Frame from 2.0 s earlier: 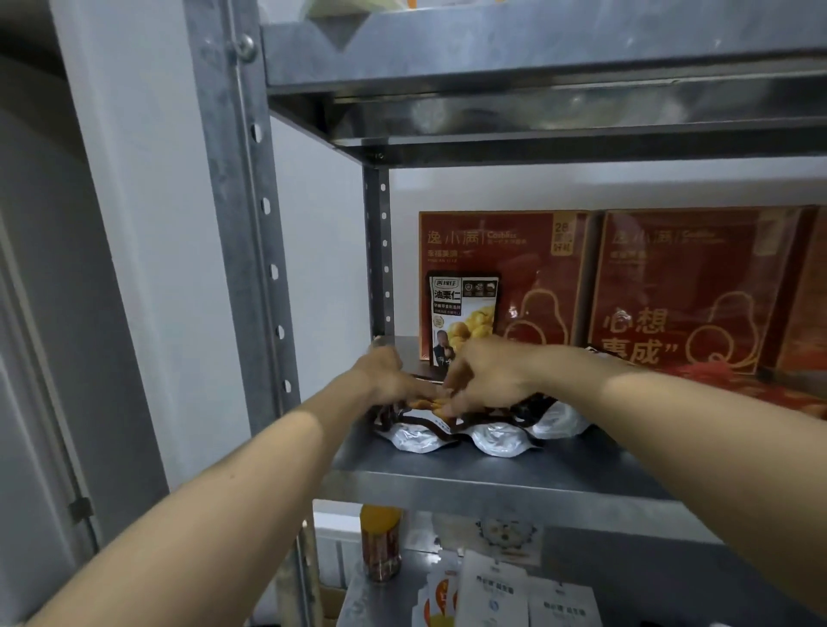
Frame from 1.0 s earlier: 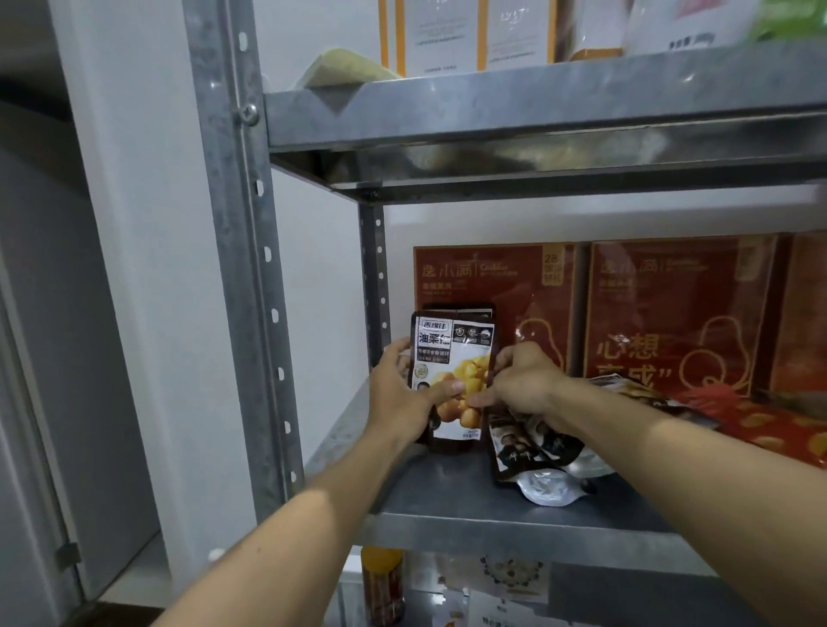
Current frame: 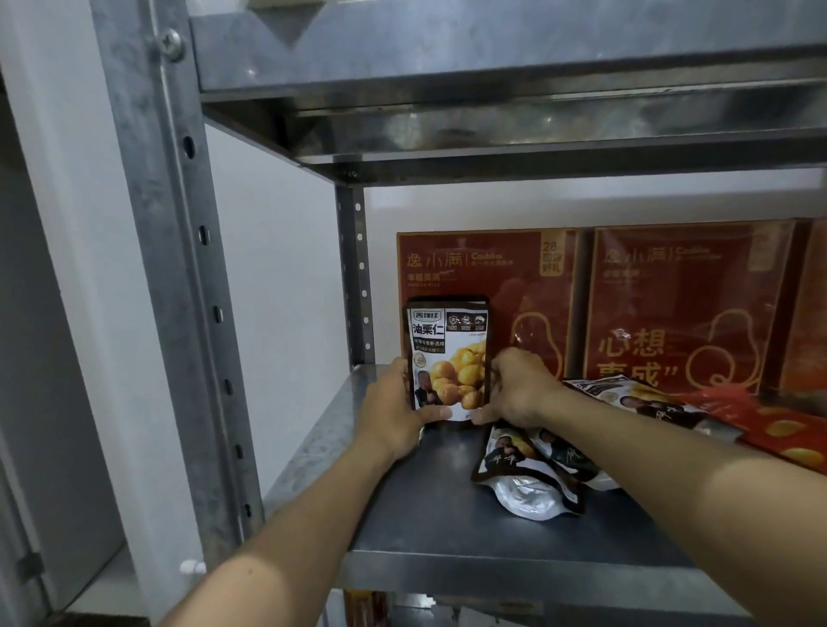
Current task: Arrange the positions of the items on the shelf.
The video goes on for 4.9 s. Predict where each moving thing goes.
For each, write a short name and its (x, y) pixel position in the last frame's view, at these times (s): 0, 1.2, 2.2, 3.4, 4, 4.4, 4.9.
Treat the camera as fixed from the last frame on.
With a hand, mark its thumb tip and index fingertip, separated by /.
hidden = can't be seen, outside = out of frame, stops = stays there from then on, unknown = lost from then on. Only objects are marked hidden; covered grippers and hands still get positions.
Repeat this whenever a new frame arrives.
brown and white chestnut pouch: (569, 456) (594, 447) (507, 356) (448, 374) (448, 372) (448, 374) (452, 368)
left hand: (450, 418)/(425, 374) (441, 411)/(403, 376) (505, 396)/(467, 330) (425, 435)/(422, 407) (425, 440)/(428, 423) (418, 433)/(422, 411) (473, 427)/(481, 417)
right hand: (465, 426)/(486, 390) (533, 416)/(560, 382) (510, 373)/(550, 347) (478, 455)/(479, 419) (469, 452)/(475, 426) (493, 416)/(494, 406) (604, 382)/(610, 368)

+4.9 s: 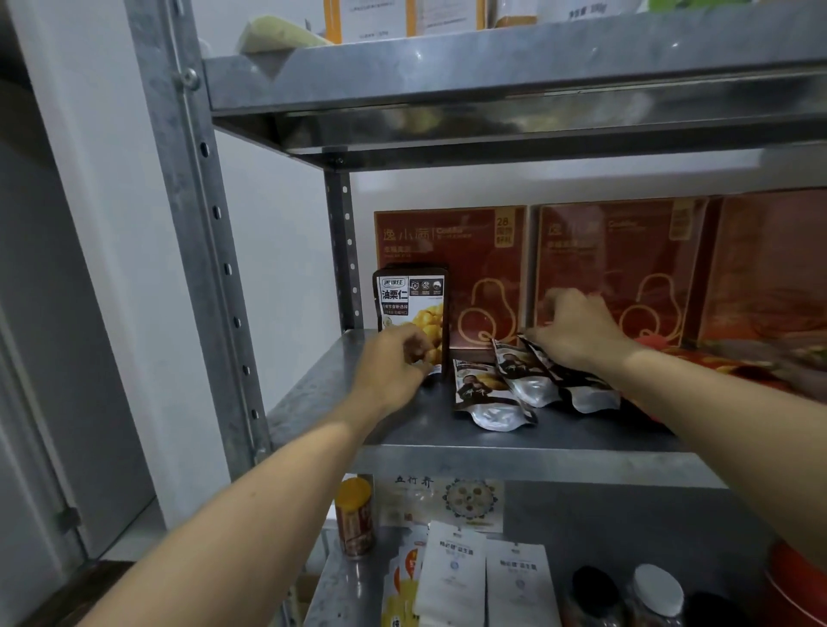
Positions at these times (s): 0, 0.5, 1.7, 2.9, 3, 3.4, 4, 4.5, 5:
brown and white chestnut pouch: (553, 362) (579, 355) (397, 335) (411, 328) (411, 328) (411, 328) (411, 328) (411, 328) hidden
brown and white chestnut pouch: (523, 371) (523, 371) (523, 371) (523, 371) (523, 371) (514, 378) (526, 374) (526, 293) (369, 327)
brown and white chestnut pouch: (584, 389) (584, 389) (584, 389) (584, 389) (584, 389) (579, 385) (585, 352) (617, 312) (446, 336)
left hand: (428, 364)/(433, 355) (498, 354)/(503, 341) (389, 380)/(374, 301) (404, 368)/(396, 338) (433, 361)/(428, 338) (527, 361)/(513, 345) (545, 361)/(533, 338) (507, 341)/(512, 308) (379, 378)/(375, 345)
right hand: (530, 327)/(537, 317) (569, 360)/(596, 350) (405, 385)/(418, 370) (555, 335)/(576, 338) (563, 354)/(587, 347) (545, 373)/(572, 360) (543, 351)/(566, 350) (539, 338)/(581, 303) (409, 378)/(448, 342)

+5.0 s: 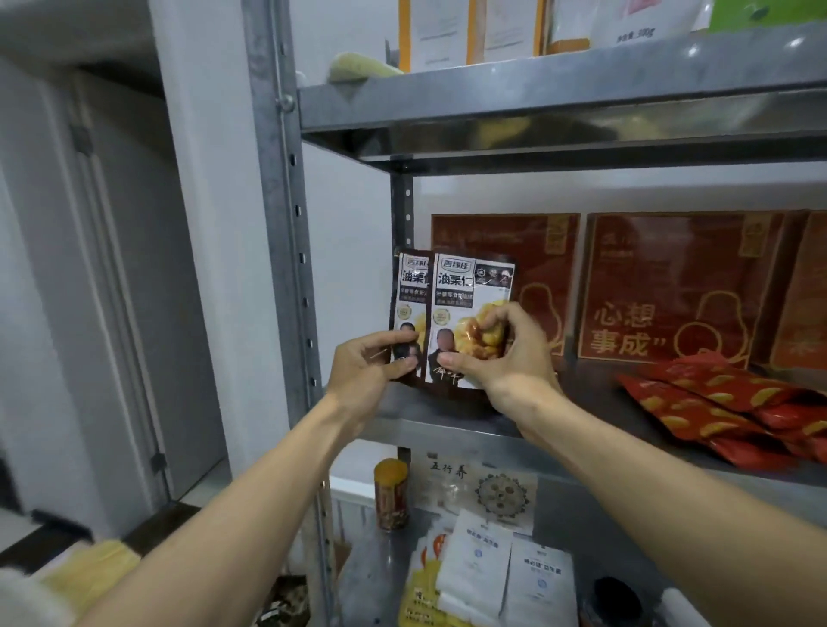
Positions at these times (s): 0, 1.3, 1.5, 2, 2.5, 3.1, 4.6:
brown and white chestnut pouch: (468, 323) (411, 325) (403, 325) (409, 330) (409, 330) (409, 330) hidden
brown and white chestnut pouch: (523, 388) (523, 388) (523, 388) (523, 388) (529, 387) (452, 314) (425, 345)
left hand: (417, 362)/(415, 333) (408, 367)/(426, 351) (406, 364)/(424, 347) (389, 360)/(393, 336) (389, 390)/(395, 355) (442, 367)/(437, 339) (426, 414)/(421, 365)
right hand: (442, 364)/(480, 336) (422, 379)/(450, 355) (418, 380)/(448, 359) (501, 341)/(519, 318) (533, 402)/(547, 391) (439, 372)/(488, 362) (480, 446)/(505, 367)

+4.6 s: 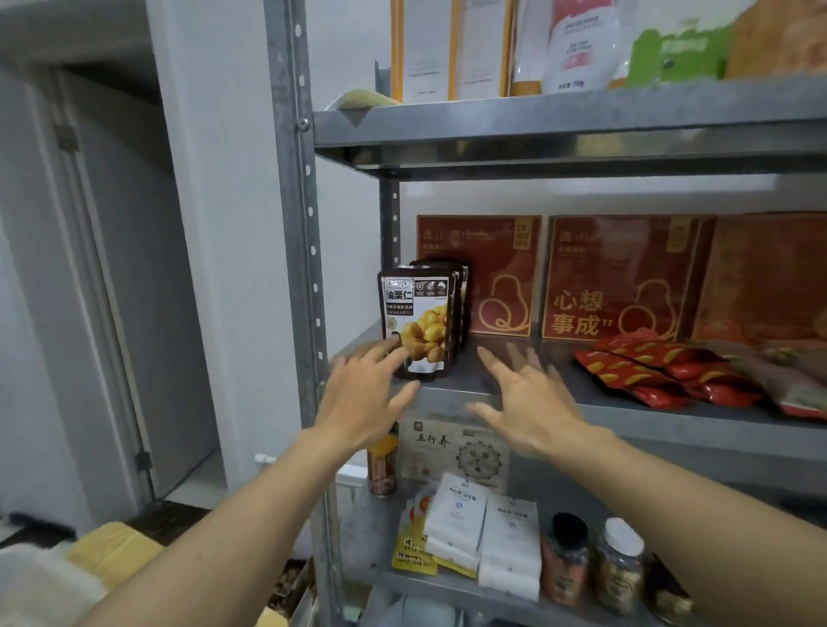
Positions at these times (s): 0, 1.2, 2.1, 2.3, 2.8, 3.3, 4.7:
red pouch with yellow chestnuts: (672, 358) (656, 342) (564, 279) (581, 275) (622, 288) (640, 242) (560, 307)
red pouch with yellow chestnuts: (629, 378) (629, 378) (629, 378) (629, 378) (636, 378) (542, 320) (520, 311)
left hand: (421, 372)/(415, 335) (659, 332)/(632, 320) (559, 318)/(548, 299) (594, 326)/(564, 321) (658, 370)/(616, 346) (559, 359)/(536, 313) (523, 356)/(506, 328)
right hand: (463, 395)/(481, 336) (651, 344)/(692, 324) (561, 299)/(590, 280) (577, 297)/(604, 282) (615, 309)/(637, 294) (619, 263)/(639, 260) (562, 324)/(567, 308)

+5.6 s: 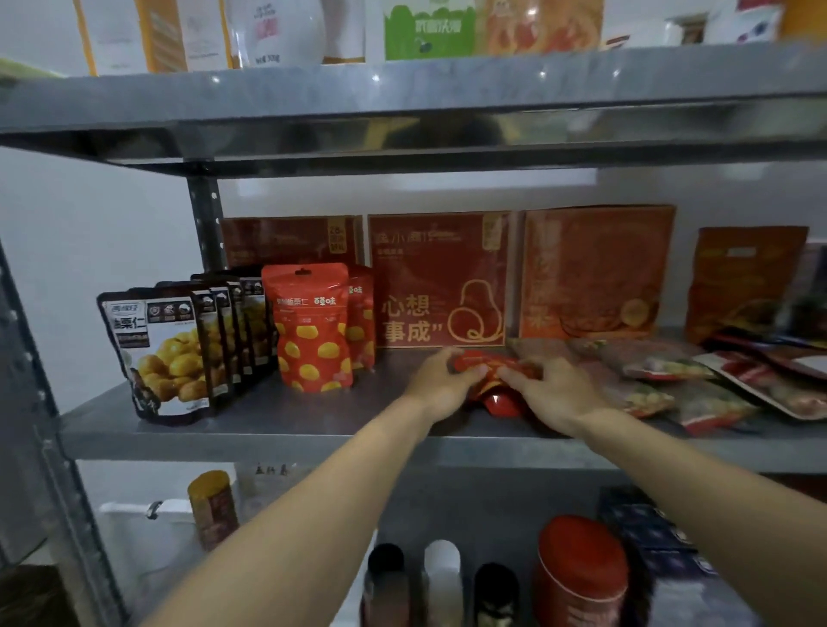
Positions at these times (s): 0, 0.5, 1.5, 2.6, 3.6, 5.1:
red pouch with yellow chestnuts: (498, 383) (457, 336) (300, 339) (299, 341) (306, 341) (296, 343)
left hand: (488, 365)/(475, 354) (455, 390)/(425, 320) (292, 395)/(251, 315) (309, 399)/(245, 323) (294, 376)/(256, 322) (277, 410)/(261, 360)
right hand: (498, 366)/(505, 364) (460, 374)/(487, 337) (308, 390)/(336, 356) (370, 347)/(391, 320) (366, 297)/(353, 314) (351, 392)/(385, 351)

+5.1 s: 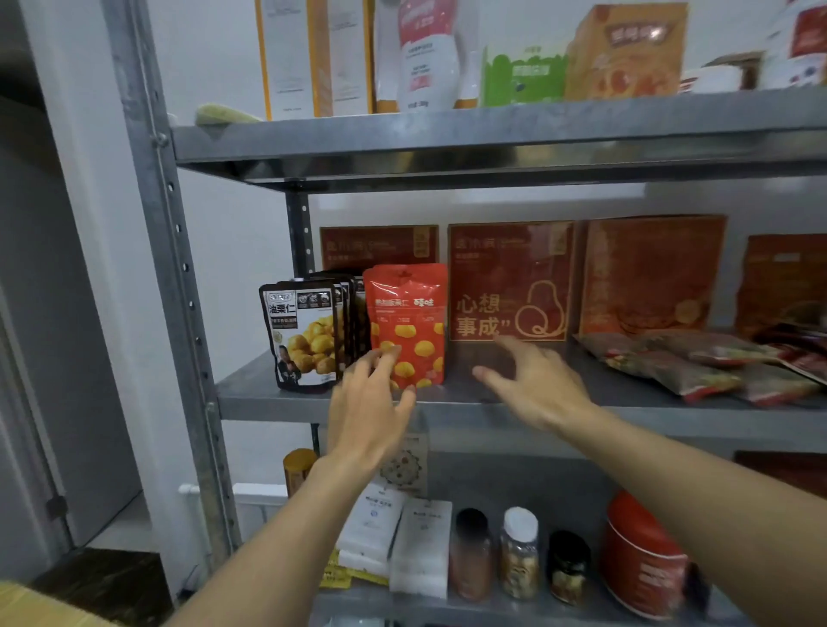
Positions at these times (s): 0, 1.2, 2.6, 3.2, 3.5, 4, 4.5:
translucent snack bag with red trim: (618, 350) (618, 350) (569, 286) (583, 309) (590, 303) (639, 292) (703, 293)
left hand: (413, 377)/(395, 338) (604, 353)/(581, 322) (583, 298)/(572, 270) (589, 308)/(575, 295) (598, 299)/(589, 296) (625, 306)/(624, 309) (733, 328)/(684, 327)
right hand: (476, 362)/(494, 332) (631, 338)/(641, 310) (579, 295)/(586, 289) (592, 293)/(603, 281) (597, 298)/(595, 293) (648, 279)/(642, 283) (711, 279)/(708, 284)

